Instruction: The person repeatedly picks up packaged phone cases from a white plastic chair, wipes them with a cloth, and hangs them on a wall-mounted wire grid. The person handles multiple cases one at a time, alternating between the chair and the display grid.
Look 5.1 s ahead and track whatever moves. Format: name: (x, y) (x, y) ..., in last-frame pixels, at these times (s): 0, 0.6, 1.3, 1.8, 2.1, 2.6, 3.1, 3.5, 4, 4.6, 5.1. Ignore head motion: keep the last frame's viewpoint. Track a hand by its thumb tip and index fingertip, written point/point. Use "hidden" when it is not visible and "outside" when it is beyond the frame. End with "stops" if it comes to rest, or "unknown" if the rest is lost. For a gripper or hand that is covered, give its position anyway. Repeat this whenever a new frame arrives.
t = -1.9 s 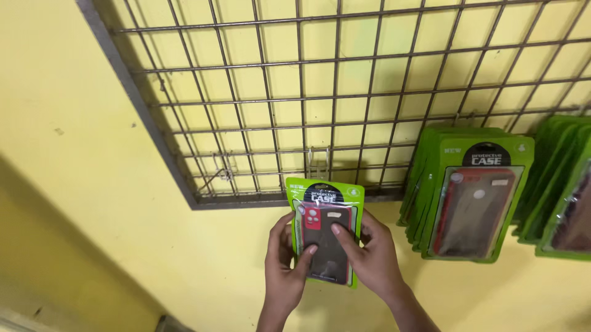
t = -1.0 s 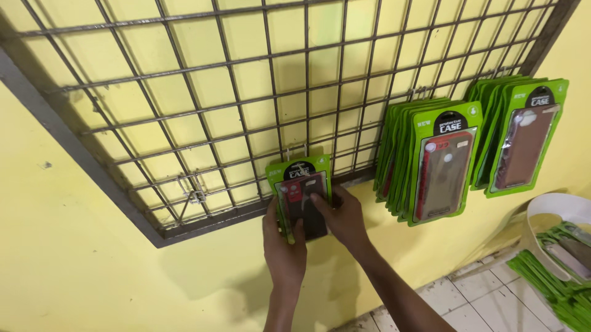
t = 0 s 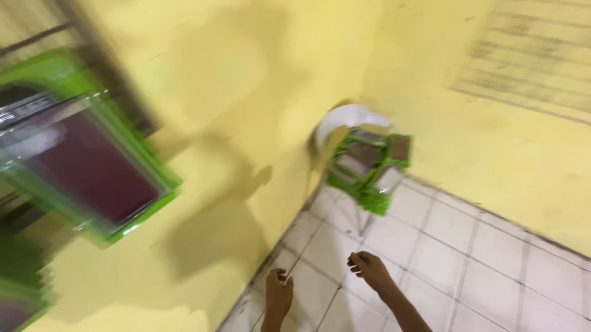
red Spider-Man phone case in green package: (399, 149) (399, 149) (399, 149) (407, 146) (406, 132) (388, 157) (377, 184) (378, 141) (365, 98) (390, 114) (387, 138)
gray-brown wiping cloth: (364, 154) (364, 154) (364, 154) (364, 154) (364, 154) (363, 148) (371, 152) (378, 103) (380, 99) (376, 71) (380, 80)
left hand: (291, 277)/(283, 270) (360, 206)/(358, 204) (372, 164)/(369, 165) (382, 166)/(379, 166) (384, 156)/(382, 159) (380, 166)/(370, 168) (368, 194)/(360, 195) (366, 147)/(366, 144) (352, 109)/(361, 102) (370, 113)/(372, 111) (363, 122)/(360, 118)
right hand: (354, 253)/(350, 260) (422, 197)/(417, 205) (411, 152)/(421, 152) (410, 157)/(422, 151) (411, 141)/(410, 142) (367, 151)/(359, 141) (371, 149)/(370, 147) (387, 130)/(383, 120) (385, 148)/(371, 130) (386, 103)/(372, 95) (395, 118)/(383, 103)

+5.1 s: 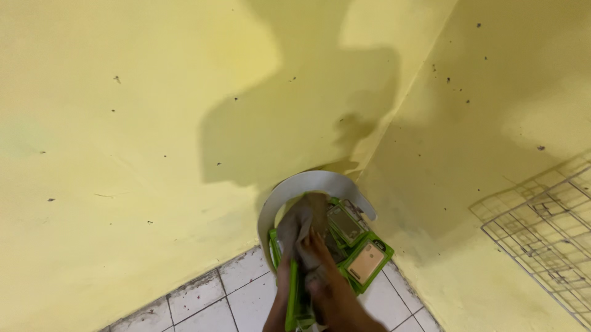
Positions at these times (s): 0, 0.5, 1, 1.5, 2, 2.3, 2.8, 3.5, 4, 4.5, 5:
red Spider-Man phone case in green package: (295, 290) (282, 298) (296, 261) (317, 261) (332, 286) (323, 298) outside outside outside outside outside
gray-brown wiping cloth: (303, 226) (296, 227) (303, 274) (344, 249) (334, 237) (331, 239) (341, 243) stops
left hand: (291, 240)/(299, 226) (279, 256)/(291, 239) (287, 253)/(277, 233) (301, 259)/(299, 254) (317, 283)/(318, 283) (307, 297)/(307, 292) outside outside outside outside outside
right hand: (307, 282)/(311, 244) (292, 287)/(298, 240) (317, 305)/(318, 267) (362, 240)/(359, 242) (328, 254)/(330, 234) (324, 258)/(324, 253) outside outside outside outside outside

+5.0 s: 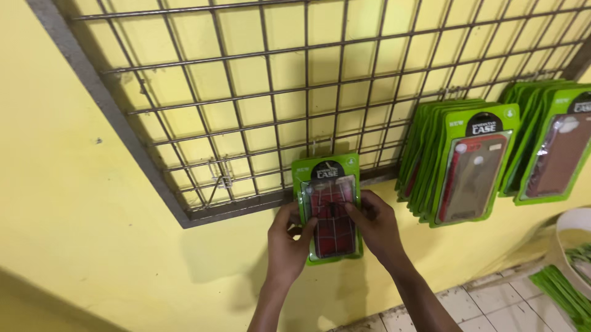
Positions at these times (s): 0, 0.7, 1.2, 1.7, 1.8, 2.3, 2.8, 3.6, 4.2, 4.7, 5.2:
red Spider-Man phone case in green package: (330, 209) (289, 207) stops
left hand: (315, 220)/(308, 204) (290, 281)/(283, 285) outside/(419, 331) outside outside outside outside outside outside outside outside
right hand: (346, 205)/(345, 197) (334, 284)/(343, 281) outside outside outside outside outside outside outside outside outside

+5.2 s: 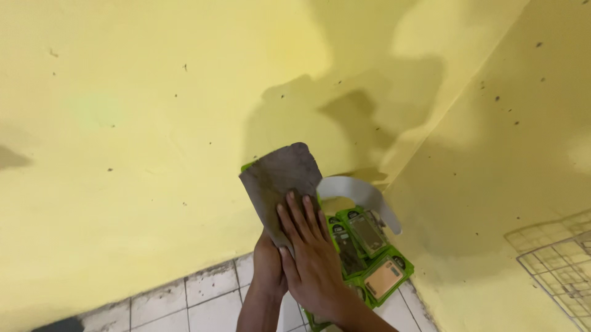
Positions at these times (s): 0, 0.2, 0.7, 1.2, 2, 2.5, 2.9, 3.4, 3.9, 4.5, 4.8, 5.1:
pink ribbed phone case in green package: (286, 226) (291, 236) (289, 232) (315, 276) (339, 264) (325, 272) (328, 275) (291, 309) outside outside outside outside
gray-brown wiping cloth: (284, 187) (284, 148) (275, 225) (294, 175) (312, 191) (351, 221) (339, 230) (352, 240) stops
left hand: (267, 217)/(285, 203) (273, 226)/(298, 213) (271, 220)/(270, 197) (286, 248)/(320, 229) (339, 240)/(320, 215) (319, 259)/(299, 255) (321, 266)/(302, 263) (280, 305)/(267, 294) outside outside outside outside
right hand: (284, 246)/(284, 204) (288, 193)/(289, 163) (266, 317)/(272, 270) (296, 215)/(304, 177) (336, 221)/(329, 210) (355, 235)/(353, 226) (338, 254)/(339, 235) (294, 278)/(296, 283) outside outside outside outside

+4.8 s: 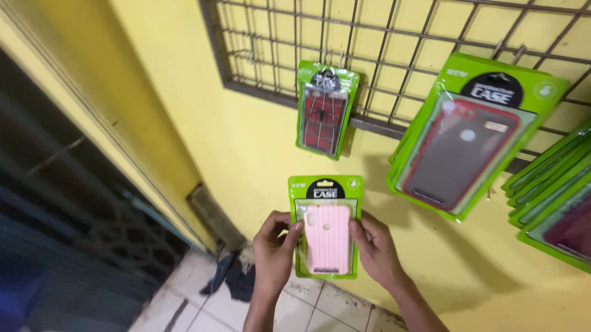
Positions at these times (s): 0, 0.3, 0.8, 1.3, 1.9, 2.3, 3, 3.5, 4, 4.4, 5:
pink ribbed phone case in green package: (326, 228) (320, 187) (329, 157) (341, 153) (319, 162) hidden hidden hidden hidden hidden hidden
left hand: (300, 224)/(298, 221) (289, 164)/(285, 161) (293, 132)/(292, 128) (304, 132)/(300, 126) (304, 238)/(301, 234) (367, 312)/(366, 308) outside outside outside outside outside
right hand: (349, 222)/(344, 226) (338, 166)/(331, 166) (340, 142)/(332, 149) (351, 139)/(346, 149) (341, 253)/(346, 254) outside outside outside outside outside outside

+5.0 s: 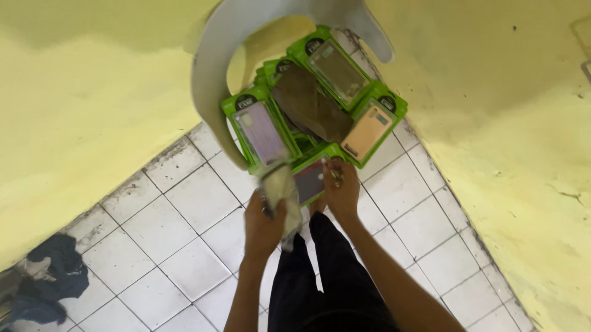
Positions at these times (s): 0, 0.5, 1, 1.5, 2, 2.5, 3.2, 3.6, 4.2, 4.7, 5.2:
dark-rimmed translucent phone case in clear sleeve: (281, 203) (237, 225) (191, 281) outside hidden outside hidden hidden hidden hidden hidden
gray-brown wiping cloth: (310, 103) (302, 88) (218, 304) hidden outside outside outside outside outside outside outside
left hand: (281, 205)/(272, 192) (239, 224)/(235, 204) (221, 260)/(257, 239) outside outside outside outside outside outside outside outside
right hand: (325, 170)/(331, 164) (317, 109)/(318, 101) outside/(235, 292) outside outside/(313, 301) outside outside outside outside outside outside

